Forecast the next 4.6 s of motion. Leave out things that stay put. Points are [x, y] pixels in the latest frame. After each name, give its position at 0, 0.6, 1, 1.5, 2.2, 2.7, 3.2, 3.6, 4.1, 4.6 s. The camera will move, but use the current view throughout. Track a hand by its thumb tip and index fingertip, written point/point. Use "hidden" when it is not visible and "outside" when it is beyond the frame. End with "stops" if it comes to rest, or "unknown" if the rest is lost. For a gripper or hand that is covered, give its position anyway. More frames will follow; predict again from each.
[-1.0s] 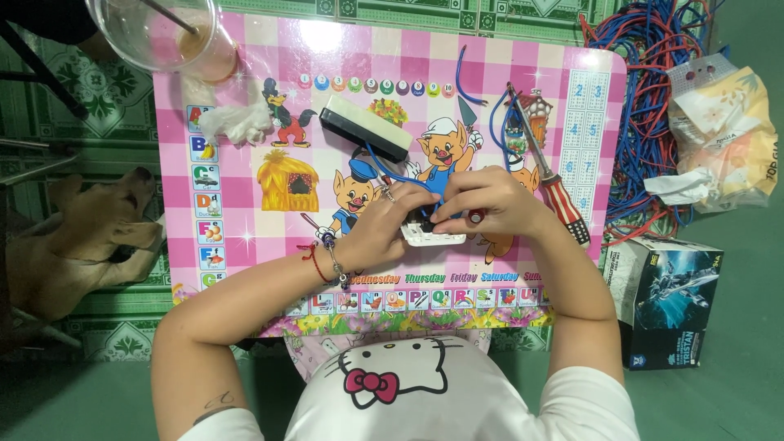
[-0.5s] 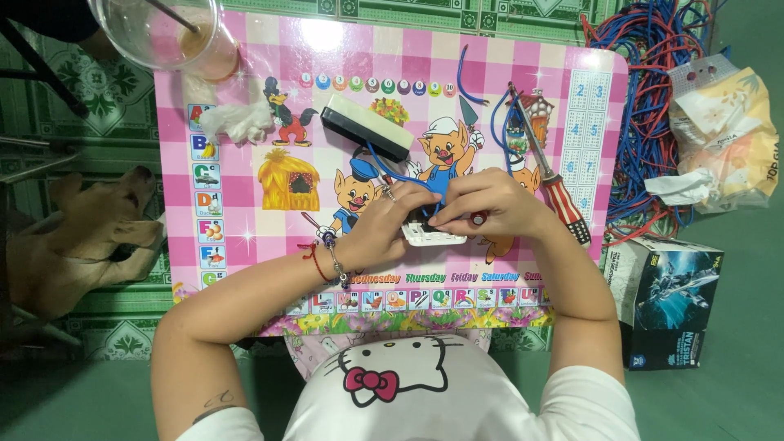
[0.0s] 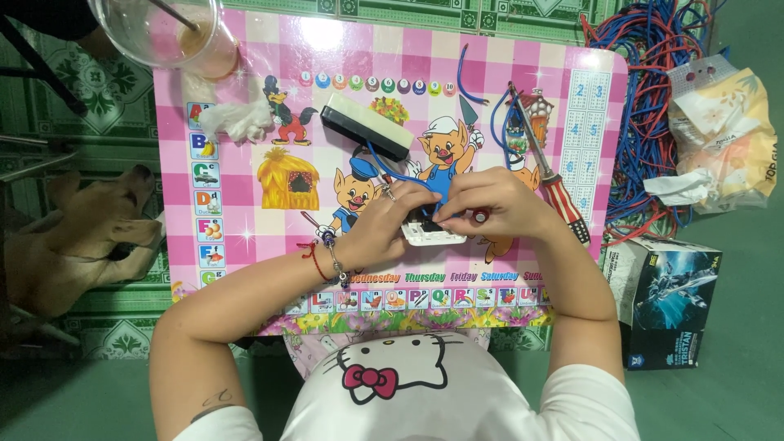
clear-handled tester screwdriver with red cap: [479, 217] [479, 217] [494, 206] [571, 194] [524, 222] [517, 243] [513, 253] [509, 255] [506, 238] [505, 237]
right hand: [440, 221]/[436, 221] [438, 221]/[436, 223] [457, 200]/[438, 195] [576, 201]/[582, 184] [490, 229]/[482, 217] [479, 241]/[473, 239] [481, 249]/[471, 244] [477, 248]/[467, 241] [463, 229]/[476, 223] [460, 230]/[469, 224]

